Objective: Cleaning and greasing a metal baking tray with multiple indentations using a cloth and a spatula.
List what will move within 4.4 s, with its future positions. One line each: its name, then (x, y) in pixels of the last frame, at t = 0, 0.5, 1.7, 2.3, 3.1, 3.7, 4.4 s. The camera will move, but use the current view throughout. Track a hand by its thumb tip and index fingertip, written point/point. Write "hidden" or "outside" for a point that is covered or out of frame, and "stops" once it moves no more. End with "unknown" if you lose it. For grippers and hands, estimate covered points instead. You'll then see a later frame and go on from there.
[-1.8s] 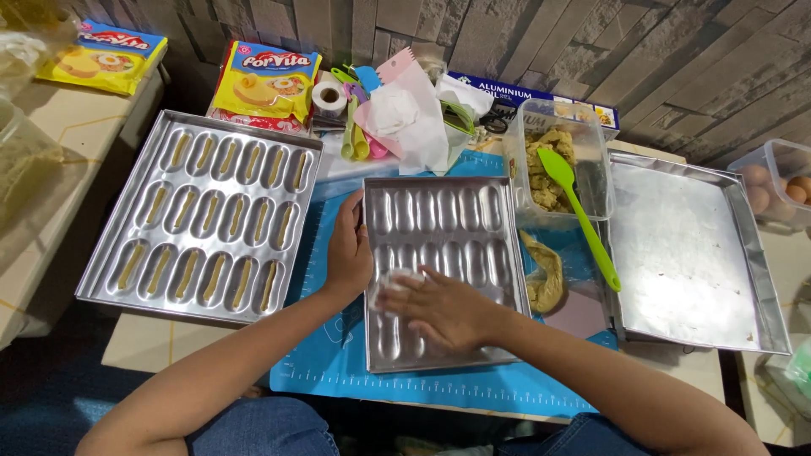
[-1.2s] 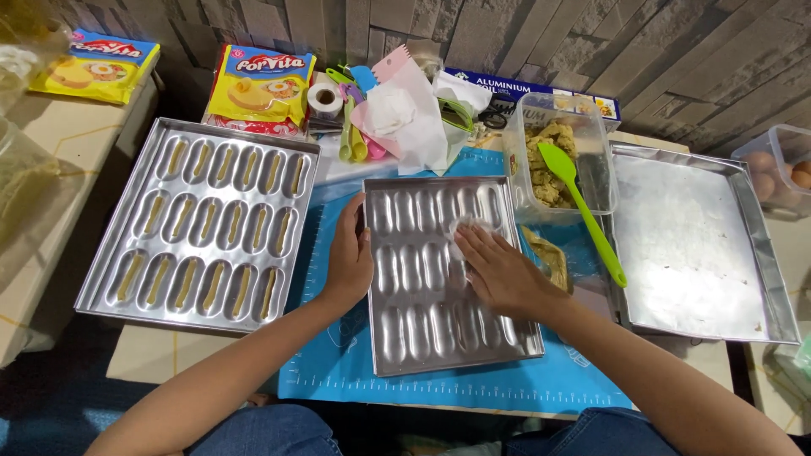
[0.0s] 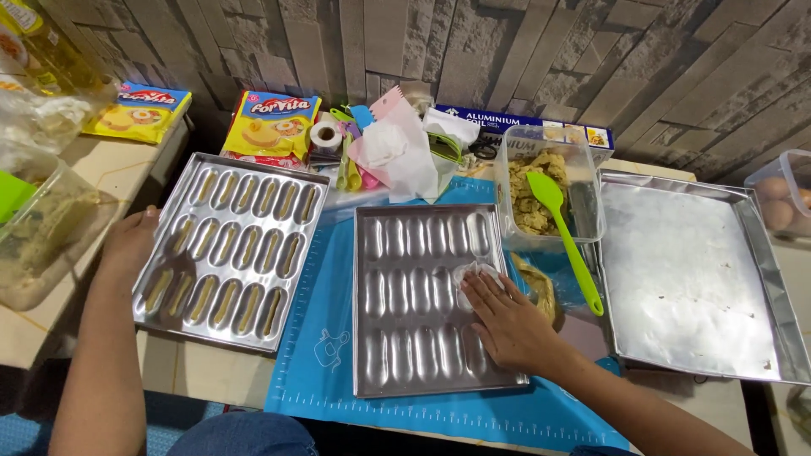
left hand: (151, 208)/(160, 214) (339, 323)/(345, 312) (359, 311)/(353, 269) (350, 308)/(346, 267) (348, 310)/(352, 275) stops
right hand: (470, 328)/(462, 283) (469, 327)/(461, 287) (424, 332)/(435, 320) (444, 187)/(445, 180) (403, 372)/(368, 383) (447, 270)/(411, 245) (467, 265)/(447, 254)

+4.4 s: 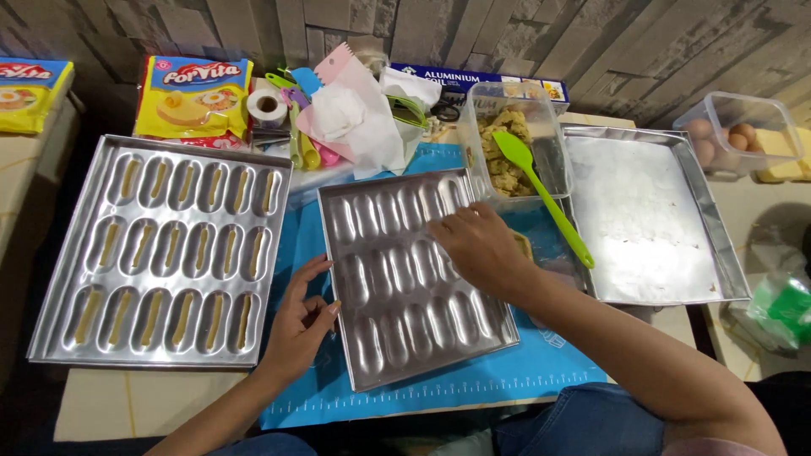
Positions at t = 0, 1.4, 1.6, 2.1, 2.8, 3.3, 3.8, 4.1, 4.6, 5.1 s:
crumpled white wiping cloth: (464, 244) (464, 244) (464, 244) (464, 244) (464, 244) (457, 240) (452, 197) (443, 182) (405, 188) (338, 201)
left hand: (336, 305)/(331, 264) (336, 307)/(335, 273) (337, 306)/(335, 273) (335, 306)/(336, 273) (333, 307)/(334, 273) (337, 305)/(336, 272) (346, 314)/(328, 254) (344, 313)/(325, 252) (342, 313)/(324, 252) (338, 313)/(315, 248)
right hand: (451, 236)/(429, 227) (479, 339)/(454, 294) (488, 348)/(440, 289) (477, 205)/(454, 172) (432, 151)/(408, 116) (451, 275)/(451, 238) (412, 247)/(446, 196) (398, 213)/(437, 172) (368, 224)/(391, 183) (324, 233)/(320, 197)

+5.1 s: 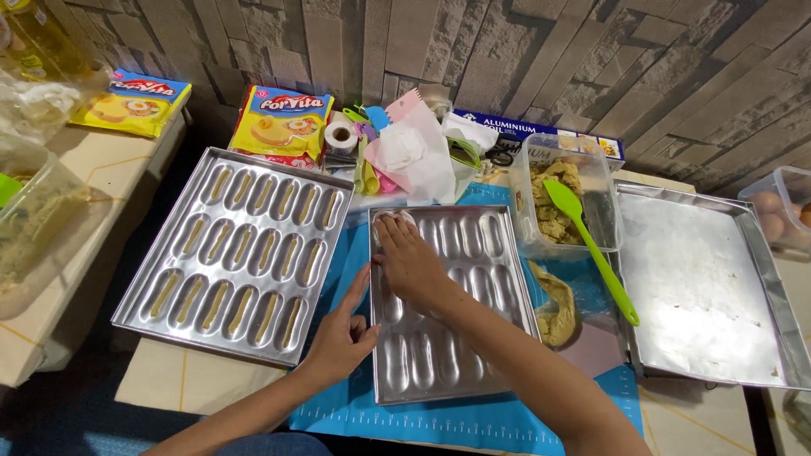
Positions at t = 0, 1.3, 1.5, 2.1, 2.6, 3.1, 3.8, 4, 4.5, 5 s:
crumpled white wiping cloth: (393, 225) (446, 325) (455, 267) (489, 291) (480, 279) (480, 279) (480, 279) (480, 279) (479, 283) (510, 372)
left hand: (377, 329)/(366, 265) (371, 326)/(363, 268) (370, 325)/(364, 270) (371, 321)/(369, 271) (379, 325)/(385, 320) (389, 335)/(394, 327) stops
right hand: (374, 254)/(375, 221) (457, 377)/(429, 332) (450, 325)/(441, 269) (456, 370)/(475, 296) (471, 283)/(488, 244) (465, 279)/(483, 236) (482, 155)/(484, 173) (490, 169)/(473, 136) (506, 297)/(476, 270) (533, 399)/(509, 366)

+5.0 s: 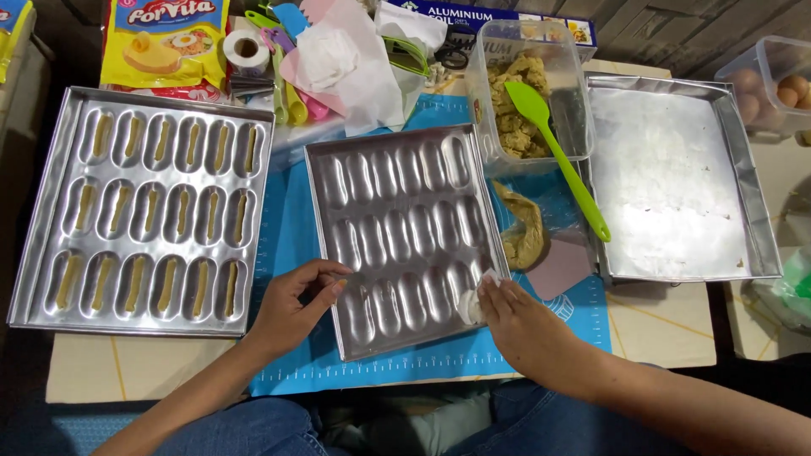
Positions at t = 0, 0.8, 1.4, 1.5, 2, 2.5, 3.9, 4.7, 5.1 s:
crumpled white wiping cloth: (478, 300) (356, 347) (368, 291) (376, 250) (305, 171) (283, 175) stops
plastic piping bag of dough: (526, 232) (526, 232) (526, 232) (526, 232) (526, 232) (526, 232) (456, 273) (386, 188) (377, 188)
left hand: (341, 286)/(351, 274) (338, 283)/(348, 274) (333, 282)/(346, 267) (330, 281)/(342, 265) (338, 284)/(319, 233) (332, 289)/(325, 241) (485, 347)/(477, 260) (389, 230)/(383, 211) (373, 229)/(376, 190)
right hand: (502, 322)/(478, 293) (380, 350)/(377, 356) (380, 289)/(381, 296) (401, 249)/(398, 258) (297, 154)/(304, 154) (440, 254)/(424, 258) (466, 245)/(454, 242) (408, 118)/(382, 120) (363, 149)/(362, 151)

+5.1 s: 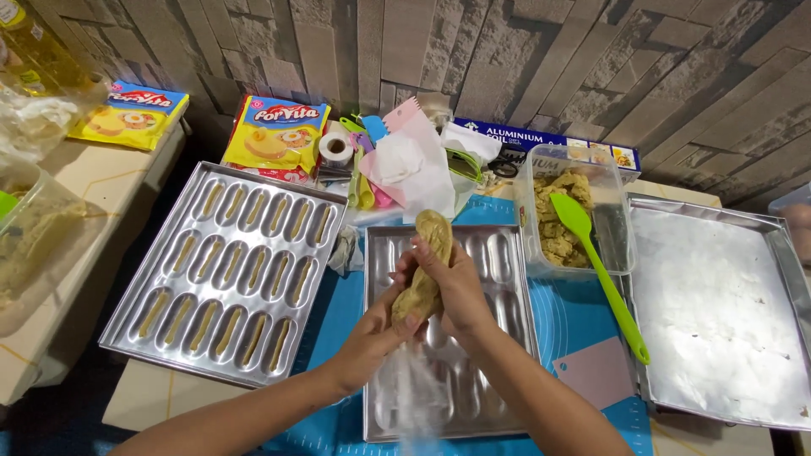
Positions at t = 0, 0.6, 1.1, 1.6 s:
plastic piping bag of dough: (424, 275) (442, 264) (430, 263) (433, 267)
left hand: (416, 313)/(424, 277) (420, 320)/(427, 331) (414, 318)/(409, 356) (423, 331)/(409, 364)
right hand: (418, 243)/(417, 243) (443, 229)/(434, 230) (401, 314)/(401, 235) (408, 272)/(411, 294)

